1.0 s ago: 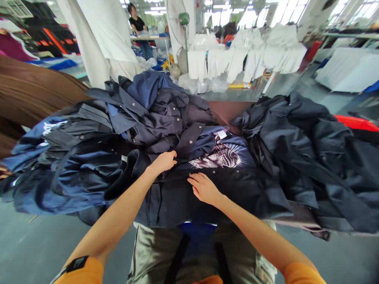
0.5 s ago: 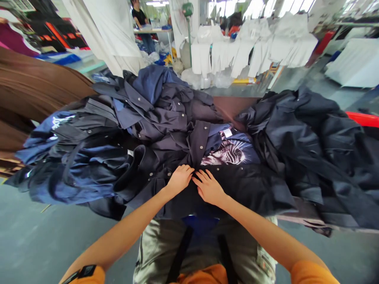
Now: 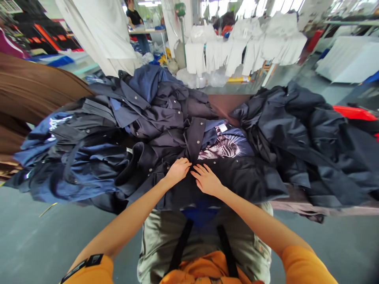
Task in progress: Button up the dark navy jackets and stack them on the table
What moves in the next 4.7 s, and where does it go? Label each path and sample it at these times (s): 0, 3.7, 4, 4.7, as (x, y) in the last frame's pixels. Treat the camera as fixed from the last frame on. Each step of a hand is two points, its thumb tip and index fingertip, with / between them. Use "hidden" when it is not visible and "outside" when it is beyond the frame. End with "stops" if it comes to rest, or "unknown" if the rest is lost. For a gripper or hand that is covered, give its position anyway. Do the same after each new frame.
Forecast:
dark navy jacket with zebra-print lining: (198, 170) (195, 160) (196, 162) (200, 163)
left hand: (189, 167)/(192, 166) (205, 148)/(206, 155) (197, 144)/(201, 148) (191, 146)/(190, 145)

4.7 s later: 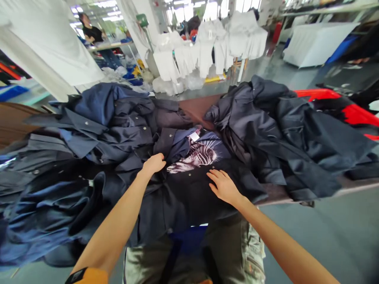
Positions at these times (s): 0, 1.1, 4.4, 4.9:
dark navy jacket with zebra-print lining: (175, 180) (174, 184) (174, 174) (168, 175)
left hand: (164, 163)/(164, 160) (188, 174)/(190, 174) (199, 158)/(204, 161) (194, 156)/(200, 158)

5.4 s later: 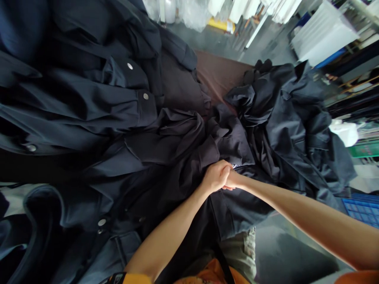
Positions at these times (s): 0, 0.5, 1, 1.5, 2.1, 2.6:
dark navy jacket with zebra-print lining: (184, 181) (183, 180) (201, 189) (206, 187) stops
left hand: (229, 167)/(234, 171) (227, 162)/(232, 167) (228, 166)/(231, 164) (230, 163)/(231, 155) (239, 174)/(238, 171) (236, 181)/(240, 172)
right hand: (210, 180)/(218, 184) (209, 180)/(219, 188) (232, 184)/(229, 188) (242, 187)/(240, 175) (241, 190)/(239, 177) (249, 177)/(245, 179)

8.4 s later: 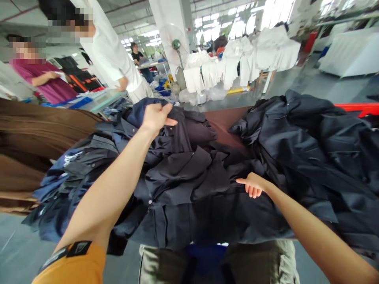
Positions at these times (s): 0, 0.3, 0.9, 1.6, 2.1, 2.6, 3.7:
dark navy jacket with zebra-print lining: (207, 193) (210, 195) (206, 186) (208, 182) (206, 185) (205, 186) (197, 200)
left hand: (171, 108)/(170, 111) (195, 191)/(202, 190) (177, 168)/(177, 166) (178, 182)/(185, 174) (156, 190)/(160, 185) (157, 196)/(159, 194) (157, 213)/(160, 210)

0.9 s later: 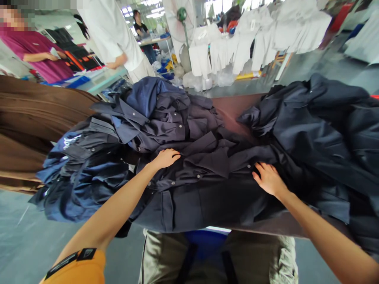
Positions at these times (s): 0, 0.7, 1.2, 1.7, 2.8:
dark navy jacket with zebra-print lining: (210, 177) (213, 174) (211, 177) (210, 178) (202, 192)
left hand: (180, 157)/(180, 155) (182, 172)/(189, 164) (158, 179)/(163, 174) (159, 185)/(161, 183) (160, 202)/(163, 199)
right hand: (254, 172)/(254, 164) (262, 160)/(260, 156) (201, 196)/(194, 187) (208, 198)/(204, 185) (176, 223)/(169, 213)

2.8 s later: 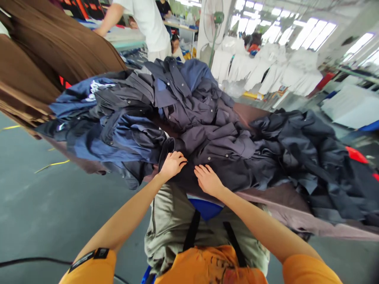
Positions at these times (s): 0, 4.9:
dark navy jacket with zebra-print lining: (225, 162) (208, 141)
left hand: (186, 163)/(187, 162) (190, 151)/(196, 149)

